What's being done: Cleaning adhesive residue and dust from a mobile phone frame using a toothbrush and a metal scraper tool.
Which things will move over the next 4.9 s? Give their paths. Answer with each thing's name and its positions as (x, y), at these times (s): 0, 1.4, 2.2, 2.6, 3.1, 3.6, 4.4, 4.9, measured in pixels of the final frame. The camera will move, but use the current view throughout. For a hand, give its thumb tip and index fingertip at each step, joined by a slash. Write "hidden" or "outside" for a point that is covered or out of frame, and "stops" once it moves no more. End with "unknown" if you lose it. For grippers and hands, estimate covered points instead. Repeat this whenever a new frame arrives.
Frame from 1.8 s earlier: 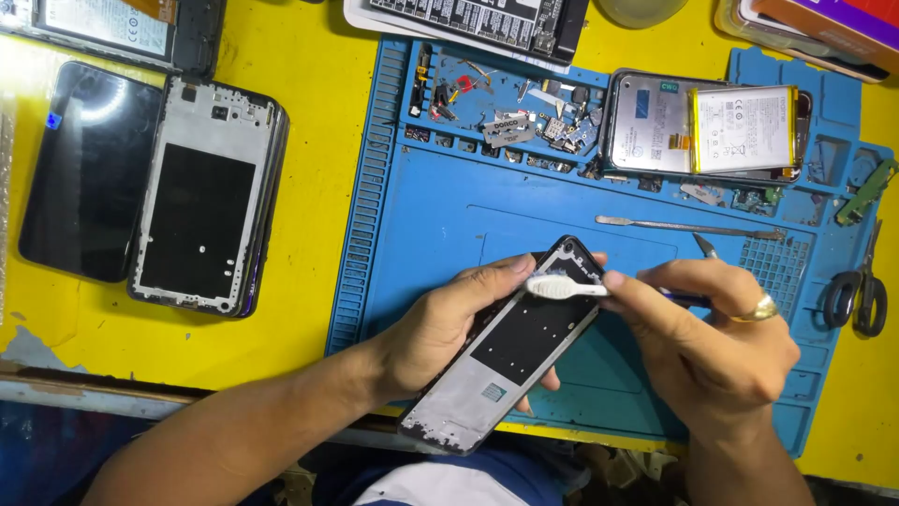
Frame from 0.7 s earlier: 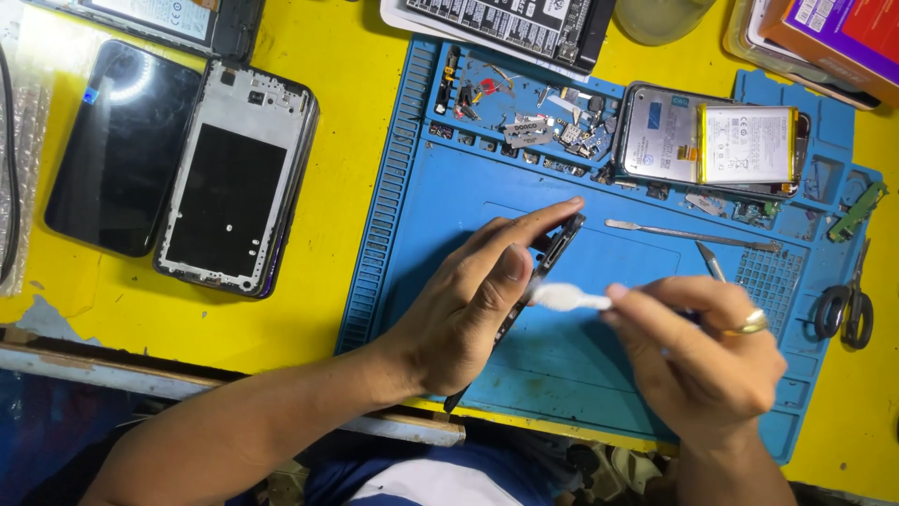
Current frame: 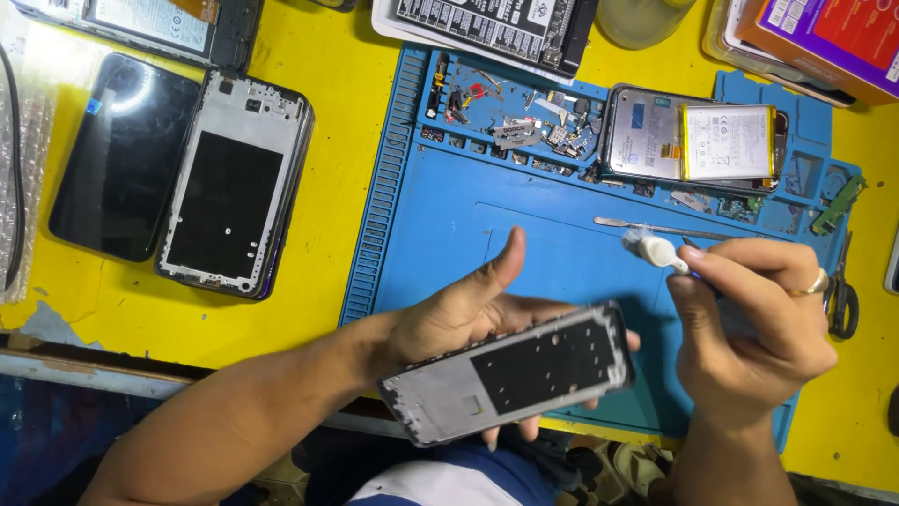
grey and black phone frame: (508, 374) (478, 244) (467, 241) (457, 234) (449, 230) (449, 231) (450, 237) (504, 260)
white and blue toothbrush: (683, 266) (642, 236) (653, 237) (651, 237) (651, 238) (654, 236) (652, 240) (731, 209)
left hand: (517, 232)/(631, 337) (408, 160)/(508, 116) (380, 177)/(484, 104) (366, 173)/(474, 107) (354, 177)/(492, 137) (354, 172)/(471, 110) (372, 162)/(471, 107) (482, 210)/(519, 140)
right hand: (680, 264)/(696, 254) (637, 255)/(643, 236) (646, 256)/(650, 235) (645, 252)/(652, 234) (643, 249)/(654, 236) (648, 248)/(657, 234) (648, 252)/(657, 236) (731, 218)/(741, 204)

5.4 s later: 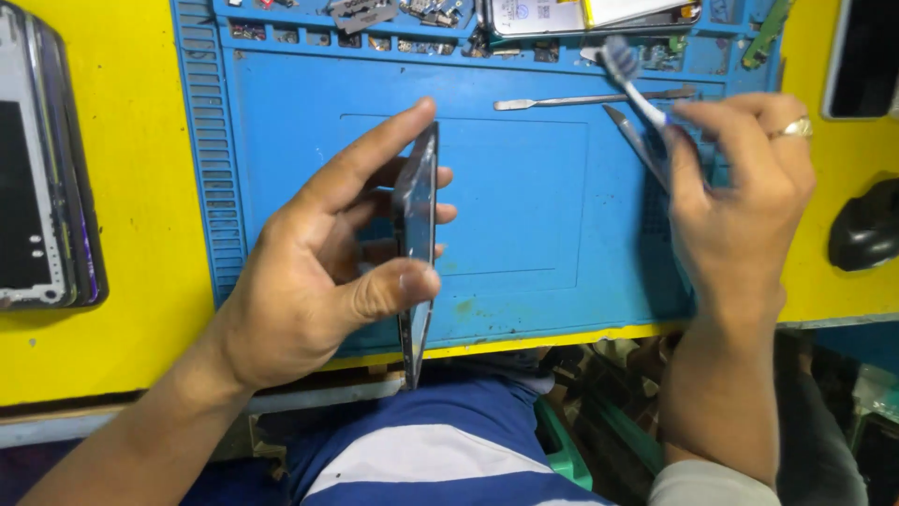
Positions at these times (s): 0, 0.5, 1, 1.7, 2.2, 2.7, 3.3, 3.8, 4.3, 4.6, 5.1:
grey and black phone frame: (419, 246) (381, 233) (366, 223) (356, 224) (364, 227) (370, 233) (402, 326) (366, 309) (372, 358) (376, 360) (367, 295)
white and blue toothbrush: (657, 118) (658, 137) hidden hidden hidden hidden hidden hidden hidden hidden hidden
silver craft knife scraper: (642, 149) (642, 149) (575, 205) (486, 279) (460, 276) (462, 277) (440, 288) (439, 293) (464, 291) (480, 290) (507, 288)
left hand: (427, 287)/(420, 114) (414, 317)/(353, 121) (396, 341)/(340, 132) (389, 328)/(354, 155) (386, 318)/(350, 156) (379, 295)/(340, 151) (322, 252)/(297, 180) (415, 367)/(356, 219) (427, 411)/(355, 261) (421, 412)/(363, 262) (413, 403)/(365, 245)
right hand: (674, 120)/(685, 107) (660, 144)/(661, 112) (694, 154)/(698, 187) (485, 287)/(462, 278) (467, 287)/(454, 278) (468, 288)/(457, 279) (466, 293)/(458, 285) (463, 293)/(455, 289) (447, 292)/(471, 317) (454, 309)/(444, 299) (464, 286)/(441, 283)

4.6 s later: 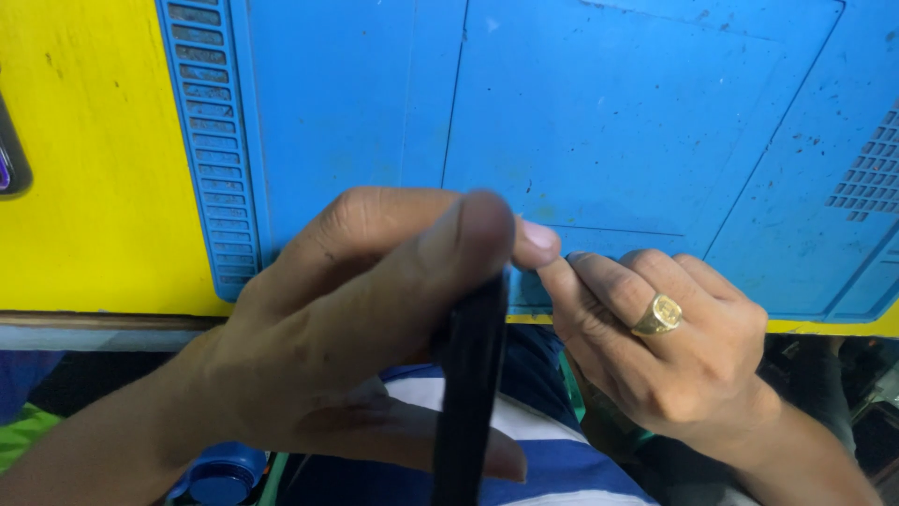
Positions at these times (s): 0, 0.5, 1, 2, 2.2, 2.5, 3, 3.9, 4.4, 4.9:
grey and black phone frame: (471, 379) (470, 272) (504, 442) (457, 327) (550, 278) (504, 216) hidden hidden hidden hidden
silver craft knife scraper: (597, 259) (643, 265) (690, 235) (796, 169) stops
left hand: (517, 449)/(475, 217) (512, 444)/(492, 188) (477, 474)/(530, 298) outside/(373, 46) unknown
right hand: (560, 282)/(543, 263) (586, 255)/(546, 240) (550, 291)/(551, 278) (522, 428)/(584, 266) (496, 423)/(602, 302) (485, 434)/(667, 285) outside unknown

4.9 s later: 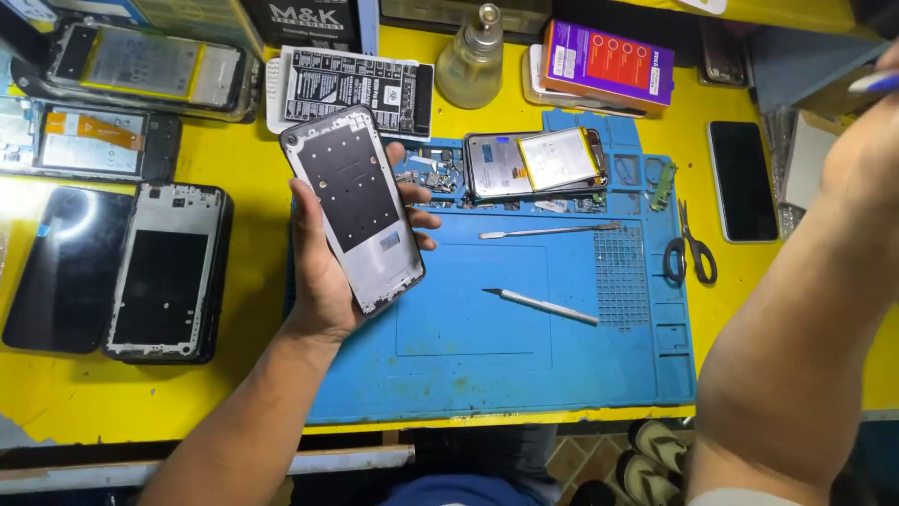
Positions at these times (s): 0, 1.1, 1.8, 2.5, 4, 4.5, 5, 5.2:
grey and black phone frame: (355, 208) (346, 222) (401, 244) (440, 271) (460, 293) (455, 294) (414, 244) (411, 242)
white and blue toothbrush: (877, 82) (480, 305) (512, 338) (494, 358) (460, 356) (480, 293) (452, 333) (432, 324)
left hand: (294, 190)/(399, 151) (257, 232)/(388, 160) (339, 198)/(444, 201) (406, 211)/(483, 236) (445, 248)/(498, 284) (439, 241)/(492, 278) (362, 227)/(444, 206) (349, 253)/(445, 216)
right hand: outside/(885, 108) (488, 347)/(471, 313) (541, 358)/(519, 332) (541, 359)/(498, 345) (507, 339)/(469, 328) (510, 321)/(477, 298) (474, 368)/(454, 324) (454, 363)/(440, 315)

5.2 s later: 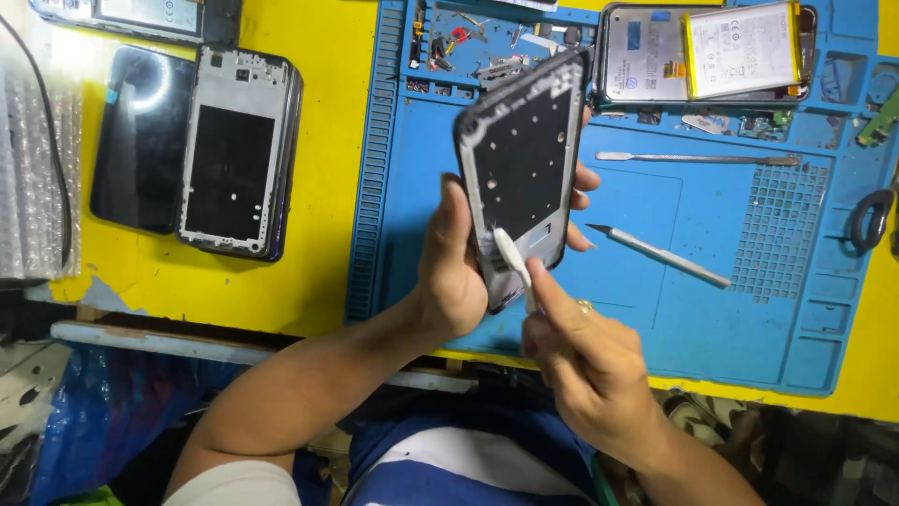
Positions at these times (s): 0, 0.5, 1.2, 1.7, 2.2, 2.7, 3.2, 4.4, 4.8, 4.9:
grey and black phone frame: (523, 176) (459, 157) (450, 165) (452, 171) (531, 194) (566, 234) (579, 250) (445, 338) (447, 320) (446, 311)
white and blue toothbrush: (524, 275) (571, 334) (534, 324) (586, 304) (639, 317) (737, 271) (739, 246) (729, 247) stops
silver craft knife scraper: (662, 256) (662, 256) (662, 256) (662, 256) (662, 256) (662, 256) (662, 256) (662, 256) (609, 265) (619, 297)
left hand: (442, 184)/(570, 142) (365, 144)/(519, 77) (358, 173)/(500, 86) (358, 199)/(501, 95) (459, 135)/(599, 137) (515, 158)/(647, 193) (555, 175)/(648, 232) (491, 366)/(458, 260) (493, 324)/(466, 246) (490, 317)/(470, 242)
right hand: (544, 324)/(538, 268) (589, 384)/(579, 328) (565, 357)/(549, 315) (589, 340)/(593, 301) (639, 337)/(650, 295) (734, 292)/(752, 251) (742, 252)/(765, 218) (598, 290)/(591, 270) (618, 263)/(600, 249) (601, 285)/(569, 268)

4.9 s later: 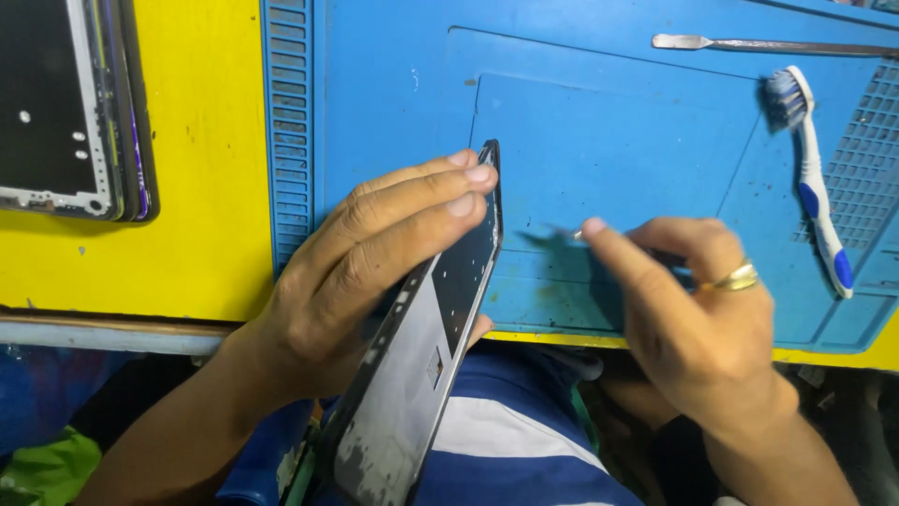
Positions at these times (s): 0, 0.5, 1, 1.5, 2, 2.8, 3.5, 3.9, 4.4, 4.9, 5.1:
grey and black phone frame: (428, 323) (442, 309) (448, 307) (464, 309) (474, 334) (465, 337) (481, 346) stops
silver craft knife scraper: (653, 254) (627, 256) (632, 271) (624, 290) (598, 309) (626, 289) (612, 296) (607, 289) (608, 293) (613, 310) (611, 316)
left hand: (495, 320)/(466, 213) (493, 311)/(481, 208) (496, 312)/(482, 222) (467, 331)/(487, 295) (483, 374)/(499, 349) (473, 347)/(479, 363) (482, 418)/(501, 407) (480, 413)/(499, 406) (480, 425)/(502, 408) (488, 419)/(505, 410) (489, 420)/(506, 410)
right hand: (641, 248)/(598, 223) (560, 249)/(541, 227) (552, 246)/(532, 226) (546, 269)/(526, 245) (515, 292)/(512, 276) (548, 268)/(528, 244) (543, 271)/(527, 254) (546, 268)/(527, 254) (541, 269)/(526, 255) (538, 277)/(524, 262) (538, 293)/(523, 270)

